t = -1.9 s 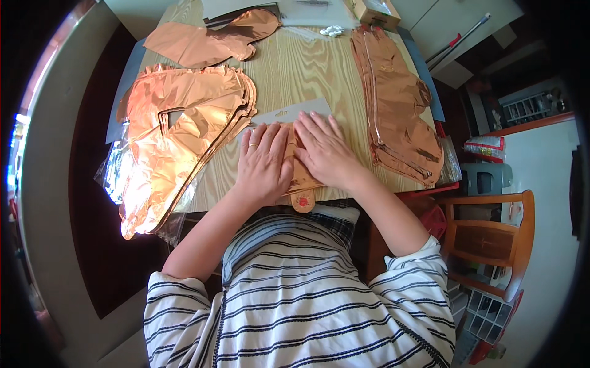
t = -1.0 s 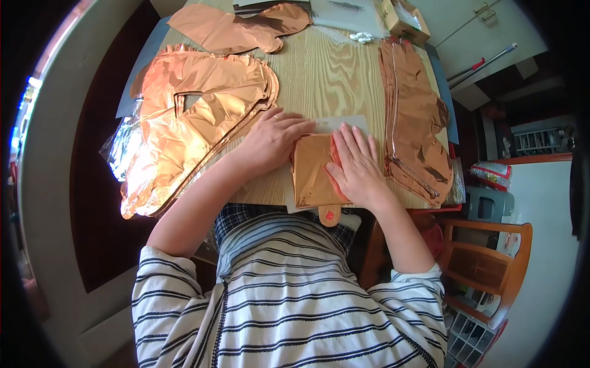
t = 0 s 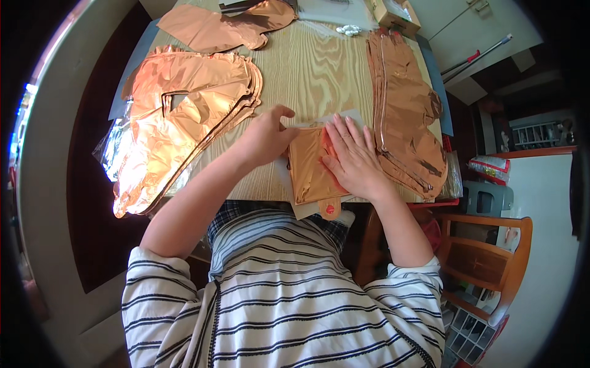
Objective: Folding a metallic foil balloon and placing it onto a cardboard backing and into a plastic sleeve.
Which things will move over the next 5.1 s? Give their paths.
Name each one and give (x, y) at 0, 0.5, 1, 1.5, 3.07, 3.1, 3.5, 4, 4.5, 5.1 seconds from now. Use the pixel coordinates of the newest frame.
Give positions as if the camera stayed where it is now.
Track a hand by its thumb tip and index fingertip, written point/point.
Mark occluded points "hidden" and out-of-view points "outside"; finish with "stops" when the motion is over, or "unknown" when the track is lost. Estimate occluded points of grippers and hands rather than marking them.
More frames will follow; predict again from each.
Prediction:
copper foil balloon: (322, 164) (297, 168) (302, 172) (309, 179) stops
left hand: (295, 134)/(289, 117) (273, 133)/(273, 106) (273, 142)/(274, 111) (299, 143)/(297, 138) (295, 175)/(295, 136) (299, 180)/(299, 138) (309, 194)/(308, 145) stops
right hand: (324, 157)/(331, 122) (315, 158)/(325, 132) (314, 142)/(317, 140) (321, 148)/(324, 149) (317, 147)/(323, 147) (317, 147)/(323, 147) (315, 147)/(321, 147) (356, 145)/(359, 143) (353, 155)/(351, 156) (352, 156)/(349, 159)

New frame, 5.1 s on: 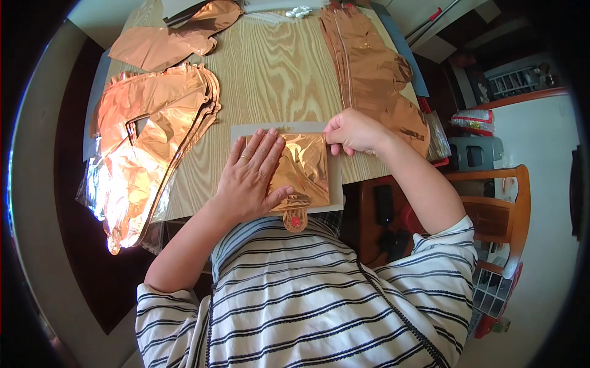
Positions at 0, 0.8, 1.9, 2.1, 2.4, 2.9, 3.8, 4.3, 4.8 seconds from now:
left hand: (290, 188)/(279, 138) (289, 185)/(277, 136) (275, 177)/(276, 134) (251, 184)/(262, 148) (255, 208)/(260, 192) (252, 202)/(258, 192) (243, 188)/(248, 180) (287, 180)/(284, 130) (281, 177)/(276, 129)
right hand: (326, 139)/(324, 143) (319, 134)/(324, 149) (284, 176)/(299, 131) stops

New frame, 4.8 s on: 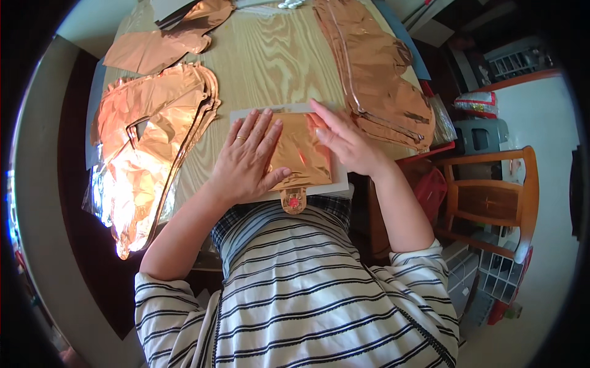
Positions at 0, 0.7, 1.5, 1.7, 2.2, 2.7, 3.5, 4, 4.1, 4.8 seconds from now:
right hand: (317, 133)/(314, 103) (330, 180)/(333, 177) (327, 178)/(331, 183) (329, 177)/(337, 181) (283, 153)/(297, 112) (285, 154)/(295, 111) (292, 139)/(295, 111) (308, 3)/(302, 2) (306, 1)/(300, 1) (333, 8)/(335, 9)

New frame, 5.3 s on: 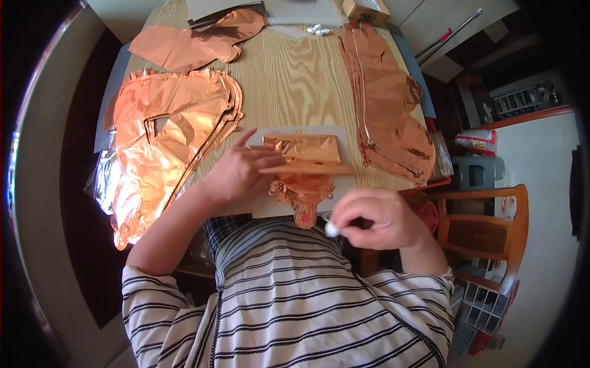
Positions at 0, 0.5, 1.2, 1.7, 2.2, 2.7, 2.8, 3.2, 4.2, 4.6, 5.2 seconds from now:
copper foil balloon: (301, 168) (299, 166) (298, 155) (302, 153) (294, 162) (295, 158) (295, 158) (303, 158) (306, 169) (302, 168) (307, 169)
grey cardboard backing card: (301, 173) (301, 173) (301, 173) (301, 173) (301, 173) (301, 173) (301, 173) (303, 157) (306, 168) (303, 166) (310, 167)
left hand: (271, 179)/(283, 161) (271, 165)/(281, 157) (271, 161)/(280, 153) (267, 171)/(290, 160) (284, 200)/(294, 163) (303, 191)/(294, 138) (301, 192)/(292, 138) (271, 141)/(263, 114) (269, 145)/(261, 129) (316, 184)/(297, 140) (314, 192)/(295, 146)
right hand: (343, 223)/(341, 220) (324, 211)/(318, 184) (312, 158)/(322, 156) (321, 146)/(353, 115) (306, 156)/(319, 123) (302, 153)/(315, 117) (302, 153)/(315, 117) (302, 154)/(315, 117) (305, 166)/(314, 126) (304, 165)/(313, 125) (339, 214)/(334, 215)

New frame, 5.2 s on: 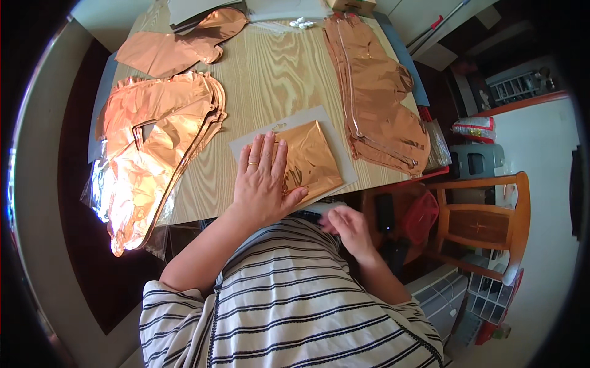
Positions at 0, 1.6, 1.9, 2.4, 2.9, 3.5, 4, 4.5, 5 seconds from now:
copper foil balloon: (295, 166) (356, 144) (359, 138) (362, 131) (307, 170) (297, 204) (297, 203) (297, 204) (295, 196)
grey cardboard backing card: (294, 164) (362, 124) (365, 117) (369, 107) (304, 168) (292, 207) (294, 206) (295, 208) (294, 200)
clear plastic sleeve with warning text: hidden (279, 1) (286, 1) (291, 2) (275, 94) (265, 131) (265, 128) (264, 135) (273, 130)
left hand: (303, 188)/(281, 143) (276, 6)/(268, 2) (281, 10)/(276, 8) outside (256, 125)/(262, 109) (250, 160)/(264, 141) (246, 165)/(269, 138) (255, 169)/(248, 164) (264, 181)/(264, 174)
right hand: (331, 209)/(326, 210) (374, 164)/(367, 168) (380, 159)/(372, 161) (384, 157)/(381, 155) (338, 183)/(338, 192) (321, 217)/(322, 223) (321, 218)/(318, 221) (319, 222)/(314, 224) (309, 214)/(301, 224)

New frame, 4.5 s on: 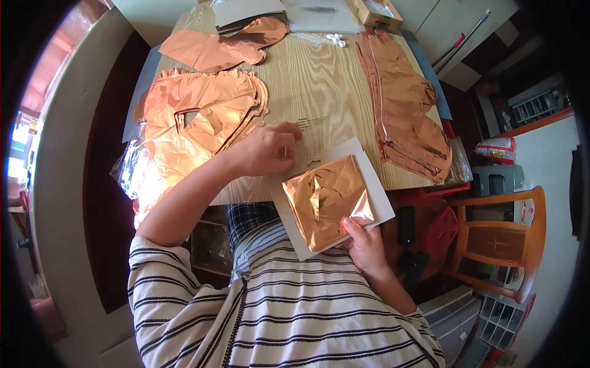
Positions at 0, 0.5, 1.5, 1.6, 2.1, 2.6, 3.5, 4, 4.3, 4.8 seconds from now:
copper foil balloon: (327, 201) (326, 192) (308, 200) (305, 199) (305, 214) (313, 235) (303, 198) (305, 189) (303, 186) (302, 176)
grey cardboard backing card: (328, 198) (328, 190) (310, 194) (308, 194) (305, 209) (315, 231) (303, 196) (304, 184) (302, 181) (302, 171)
clear plastic sleeve with warning text: (302, 132) (313, 126) (293, 145) (296, 152) (304, 191) (315, 225) (303, 195) (304, 185) (302, 183) (302, 173)
left hand: (291, 162)/(285, 157) (300, 173)/(301, 166) (265, 183)/(274, 175) (270, 182)/(278, 174) (278, 216)/(286, 206) (280, 243)/(288, 236) (275, 242)/(253, 195) (278, 229)/(262, 192) (278, 230)/(262, 186) (278, 212)/(287, 180)
right hand: (346, 219)/(341, 221) (338, 210)/(330, 219) (326, 225)/(320, 220) (324, 225)/(319, 219) (326, 255)/(320, 237) (368, 225)/(360, 206) (339, 237)/(348, 205) (341, 222)/(348, 202) (341, 220)/(349, 198) (343, 210)/(348, 189)

